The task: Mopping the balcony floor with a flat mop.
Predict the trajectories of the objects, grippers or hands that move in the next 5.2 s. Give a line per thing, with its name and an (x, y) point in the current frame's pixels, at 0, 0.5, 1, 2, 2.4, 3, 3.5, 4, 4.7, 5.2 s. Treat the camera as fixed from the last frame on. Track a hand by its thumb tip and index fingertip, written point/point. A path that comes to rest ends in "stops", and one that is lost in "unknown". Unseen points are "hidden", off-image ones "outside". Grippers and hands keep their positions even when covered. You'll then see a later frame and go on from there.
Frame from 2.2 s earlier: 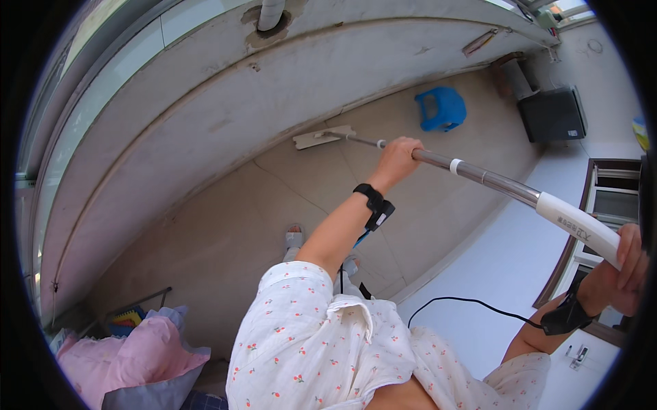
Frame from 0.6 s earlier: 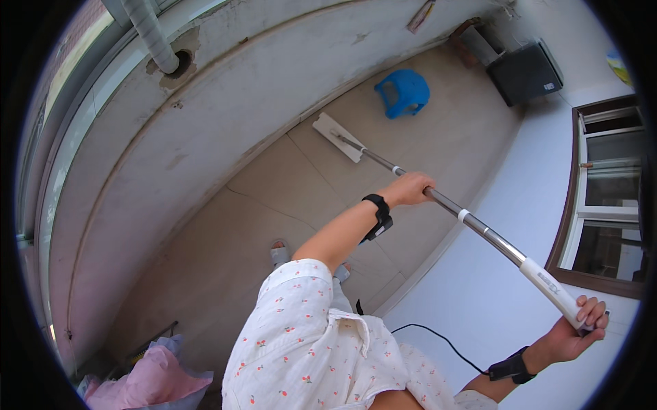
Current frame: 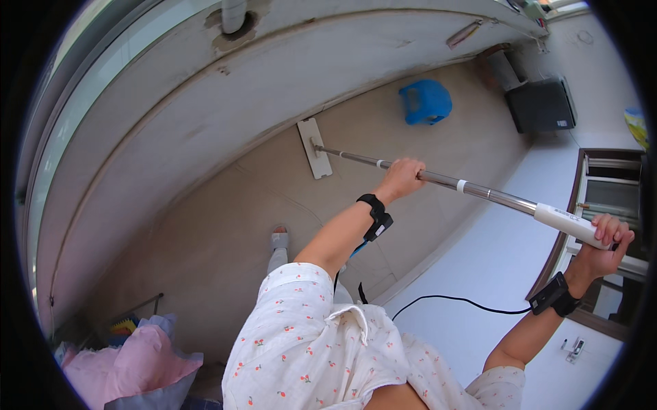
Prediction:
flat mop with metal pole and white grip: (461, 186) (317, 199) (324, 266) (478, 337) (418, 345) (471, 358) (478, 325) (414, 287) (328, 364) (339, 398)
left hand: (425, 179)/(419, 177) (295, 203)/(290, 202) (289, 257)/(286, 255) (456, 313)/(454, 312) (386, 315)/(377, 316) (449, 328)/(449, 327) (460, 301)/(461, 302) (402, 262)/(393, 260) (321, 318)/(322, 314) (342, 362)/(342, 358)
right hand: (628, 232)/(616, 242) (559, 138)/(541, 162) (522, 261)/(506, 269) (542, 396)/(534, 399) (529, 375)/(518, 376) outside (522, 395)/(513, 396) (544, 387)/(536, 382) outside unknown

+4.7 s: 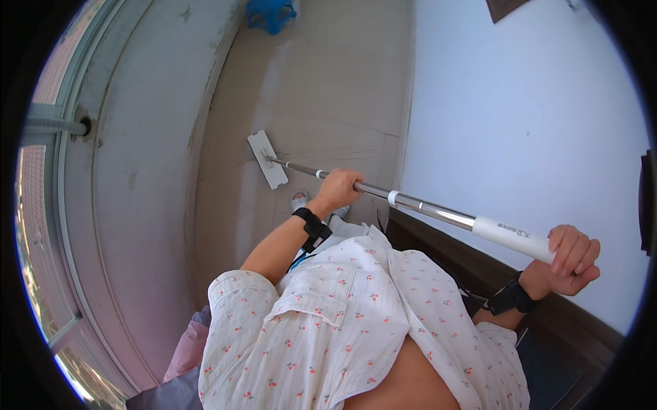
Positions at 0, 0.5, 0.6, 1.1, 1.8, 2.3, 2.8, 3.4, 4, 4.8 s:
flat mop with metal pole and white grip: (393, 197) (438, 229) (439, 231) (318, 247) (448, 325) (435, 305) (384, 322) (329, 277) (385, 301) (414, 322)
left hand: (360, 189)/(357, 186) (414, 212)/(410, 208) (411, 212)/(408, 208) (299, 230)/(295, 227) (424, 302)/(427, 298) (406, 284)/(404, 281) (353, 279)/(350, 277) (319, 231)/(311, 236) (351, 267)/(347, 265) (393, 292)/(388, 291)
right hand: (594, 273)/(576, 272) (582, 339)/(567, 342) (588, 325)/(574, 330) (493, 300)/(476, 300) (516, 405)/(508, 401) (545, 355)/(535, 355) (530, 392)/(521, 380) (510, 359)/(502, 336) (541, 347)/(530, 335) (564, 366)/(557, 361)

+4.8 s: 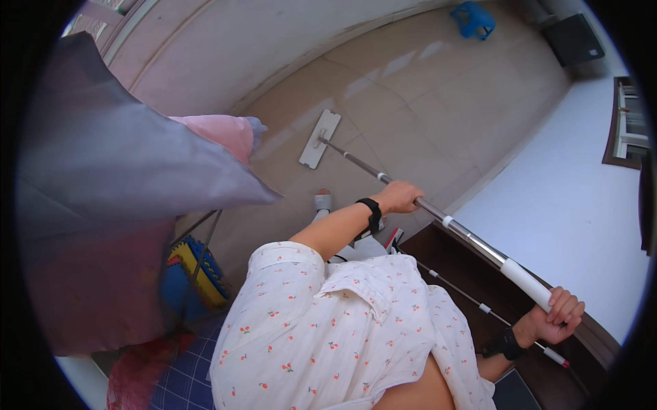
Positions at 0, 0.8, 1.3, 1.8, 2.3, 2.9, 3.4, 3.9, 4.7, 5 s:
flat mop with metal pole and white grip: (448, 220) (437, 147) (408, 168) (232, 119) (191, 93) (167, 65) outside (161, 11) (150, 47) (152, 31)
left hand: (420, 209)/(418, 205) (393, 144)/(394, 138) (384, 175)/(385, 170) (256, 129)/(255, 126) (226, 111)/(221, 112) (199, 89)/(195, 89) (227, 30)/(226, 25) (188, 34)/(187, 33) (177, 75)/(177, 69) (181, 58)/(181, 53)

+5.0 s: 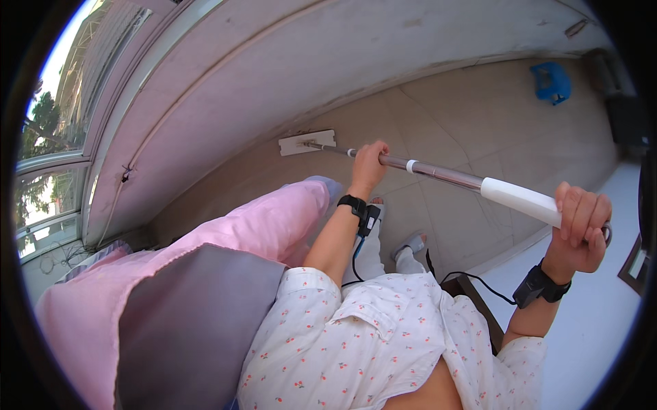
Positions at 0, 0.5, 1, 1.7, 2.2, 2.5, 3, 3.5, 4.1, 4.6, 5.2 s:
flat mop with metal pole and white grip: (411, 166) (386, 169) (421, 194) (457, 228) (459, 227) (450, 220) (449, 235) (460, 247) (460, 252) (465, 254) (489, 258)
left hand: (384, 158)/(386, 152) (369, 152)/(368, 148) (391, 169)/(392, 167) (419, 209)/(425, 204) (420, 213)/(425, 210) (409, 206)/(414, 204) (419, 222)/(420, 213) (428, 228)/(428, 221) (426, 226)/(428, 220) (425, 214)/(431, 211) (456, 212)/(460, 213)
right hand: (598, 234)/(593, 236) (552, 301)/(557, 279) (579, 333)/(581, 311) (601, 308)/(591, 316) (606, 306)/(595, 318) unknown

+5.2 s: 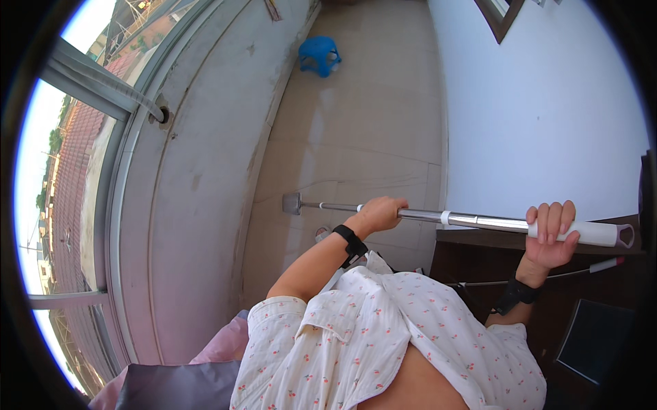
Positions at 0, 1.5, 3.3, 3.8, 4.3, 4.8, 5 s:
flat mop with metal pole and white grip: (445, 217) (452, 98) (433, 45) (402, 23) (382, 22) (429, 40) (446, 42)
left hand: (398, 214)/(403, 209) (433, 98)/(433, 97) (416, 75)/(419, 74) (384, 51)/(387, 48) (371, 55)/(374, 53) (416, 74)/(416, 72) (437, 69)/(435, 67)
right hand: (585, 238)/(569, 231) (580, 134)/(567, 140) outside outside outside outside outside/(518, 3)

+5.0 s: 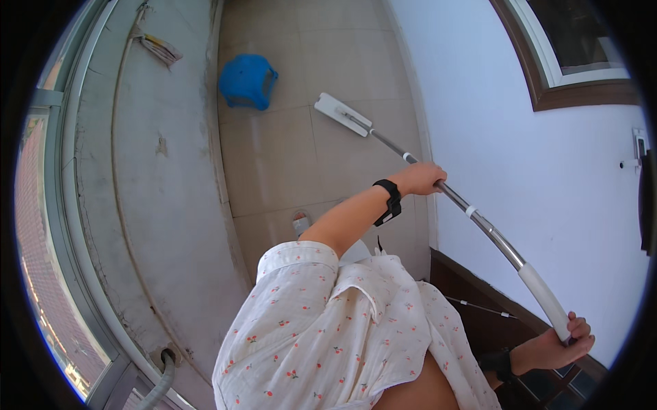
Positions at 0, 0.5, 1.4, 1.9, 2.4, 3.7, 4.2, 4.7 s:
flat mop with metal pole and white grip: (470, 211) (455, 188) (359, 130) (348, 147) (278, 128) (246, 117) (261, 168) (285, 199)
left hand: (437, 191)/(434, 184) (418, 183)/(412, 180) (336, 127)/(335, 124) (328, 141)/(323, 144) (272, 127)/(267, 126) (271, 110)/(267, 110) (280, 171)/(272, 175) (288, 183)/(286, 183)
right hand: (586, 336)/(583, 330) (622, 227)/(623, 214) (550, 159)/(551, 153) (575, 110)/(576, 97) (472, 74)/(459, 107) (356, 21)/outside outside unknown

